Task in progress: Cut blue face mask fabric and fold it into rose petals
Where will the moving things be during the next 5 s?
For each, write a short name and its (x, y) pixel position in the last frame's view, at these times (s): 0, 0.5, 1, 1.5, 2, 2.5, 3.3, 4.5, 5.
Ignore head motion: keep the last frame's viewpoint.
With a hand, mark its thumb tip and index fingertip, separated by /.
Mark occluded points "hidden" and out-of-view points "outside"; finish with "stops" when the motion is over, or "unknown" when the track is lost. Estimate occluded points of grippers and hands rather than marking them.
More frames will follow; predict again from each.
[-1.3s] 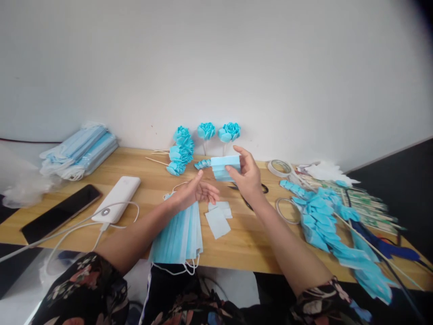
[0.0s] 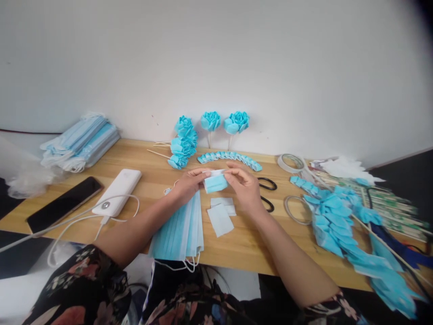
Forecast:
left hand: (212, 173)/(215, 172) (213, 175)/(217, 175) (218, 178)/(213, 177) (216, 175)/(212, 179) (216, 176)/(211, 182) (210, 170)/(213, 176) (212, 174)/(212, 173) (214, 176)/(214, 177) (213, 176)/(212, 179)
right hand: (226, 174)/(224, 175) (226, 174)/(225, 174) (227, 174)/(226, 172) (227, 174)/(226, 171) (227, 174)/(226, 171) (225, 175)/(226, 169) (212, 188)/(217, 163) (217, 187)/(215, 181) (216, 186)/(218, 187)

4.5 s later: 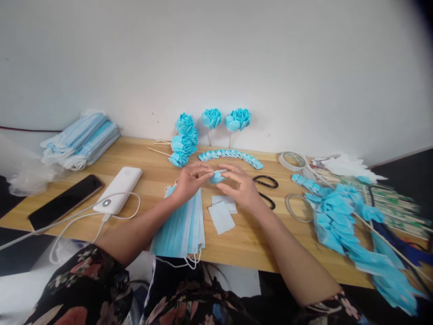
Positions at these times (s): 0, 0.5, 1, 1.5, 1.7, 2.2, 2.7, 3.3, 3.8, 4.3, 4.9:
left hand: (215, 173)/(216, 174) (214, 173)/(213, 177) (214, 172)/(211, 173) (214, 172)/(212, 173) (216, 172)/(213, 174) (218, 180)/(218, 182) (216, 179)/(217, 181) (218, 178)/(220, 164) (217, 180)/(221, 167) (215, 173)/(217, 157) (215, 173)/(216, 157)
right hand: (218, 185)/(216, 179) (217, 184)/(219, 185) (224, 177)/(226, 158) (221, 177)/(221, 164) (221, 176)/(220, 168) (220, 178)/(220, 178) (229, 171)/(228, 173) (222, 177)/(219, 181) (222, 177)/(219, 171) (214, 185)/(214, 175) (225, 176)/(223, 177)

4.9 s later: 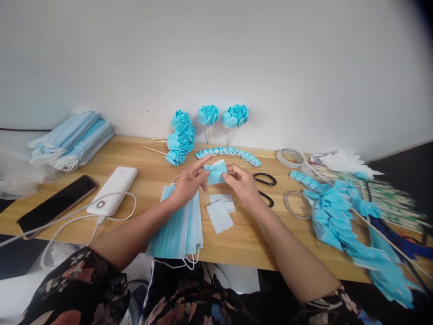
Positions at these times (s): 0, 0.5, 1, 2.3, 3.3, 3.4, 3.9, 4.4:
blue mask fabric piece: (216, 172) (211, 171) (208, 172) (210, 175) (201, 165) (202, 165) stops
black-handled scissors: (262, 186) (262, 186) (262, 186) (262, 186) (262, 186) (262, 186) (251, 183) (250, 184)
left hand: (212, 171)/(213, 155) (209, 169)/(209, 154) (216, 177)/(214, 168) (220, 181)/(214, 179) (204, 162)/(202, 162) (205, 163)/(203, 163) (205, 163)/(203, 164) (206, 164)/(205, 167)
right hand: (223, 174)/(221, 175) (220, 178)/(220, 180) (218, 179)/(218, 181) (220, 175)/(219, 179) (234, 174)/(230, 176) (244, 177)/(240, 178) (258, 194)/(249, 183) (264, 192)/(251, 178)

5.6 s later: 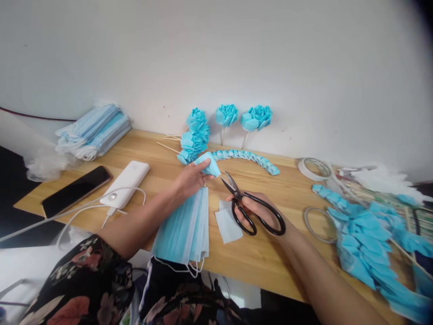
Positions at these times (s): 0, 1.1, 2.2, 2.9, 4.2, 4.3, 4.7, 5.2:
blue mask fabric piece: (209, 164) (214, 169) (212, 167) (212, 169) (217, 173) stops
left hand: (211, 160)/(209, 162) (217, 165)/(218, 169) (216, 164)/(217, 166) (218, 167)/(219, 169) (223, 170)/(224, 173) stops
right hand: (241, 196)/(227, 201) (238, 196)/(224, 198) (250, 201)/(223, 199) (246, 199)/(224, 200) (240, 193)/(227, 199) (239, 193)/(227, 198) (249, 194)/(226, 199) (246, 195)/(226, 187)

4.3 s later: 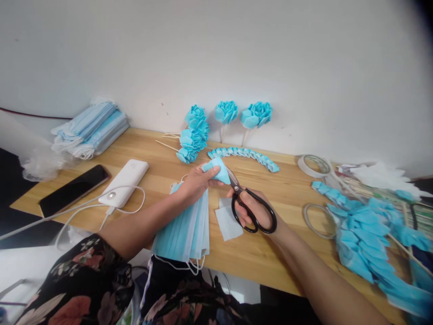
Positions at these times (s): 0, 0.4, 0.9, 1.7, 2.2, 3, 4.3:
black-handled scissors: (246, 201) (245, 202) (246, 202) (246, 202) (247, 201) (260, 189) (263, 192)
right hand: (240, 191)/(227, 196) (249, 192)/(226, 197) (246, 193)/(226, 185) (242, 193)/(229, 174) (242, 192)/(229, 175) (246, 186)/(241, 167) (251, 185)/(242, 181)

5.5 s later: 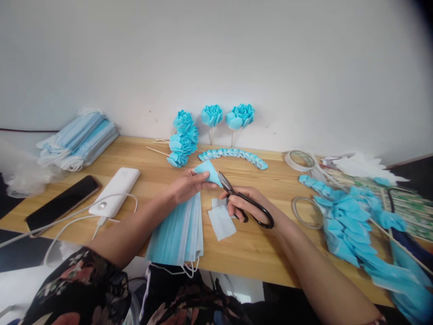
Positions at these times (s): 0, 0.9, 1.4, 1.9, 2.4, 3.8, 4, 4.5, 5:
black-handled scissors: (240, 200) (240, 199) (240, 198) (239, 198) (237, 199) (240, 196) (239, 197) (256, 183) (257, 182)
left hand: (212, 174)/(214, 176) (216, 176)/(221, 180) (214, 176)/(217, 181) (213, 175)/(216, 179) (216, 178)/(219, 182) (217, 178)/(219, 183) (216, 178)/(218, 183) (214, 176)/(213, 181) (212, 173)/(211, 175)
right hand: (228, 196)/(219, 200) (228, 193)/(219, 198) (229, 191)/(220, 198) (238, 190)/(224, 195) (238, 195)/(226, 195) (236, 188)/(228, 192) (234, 188)/(226, 191) (264, 168)/(244, 175) (279, 165)/(244, 172)

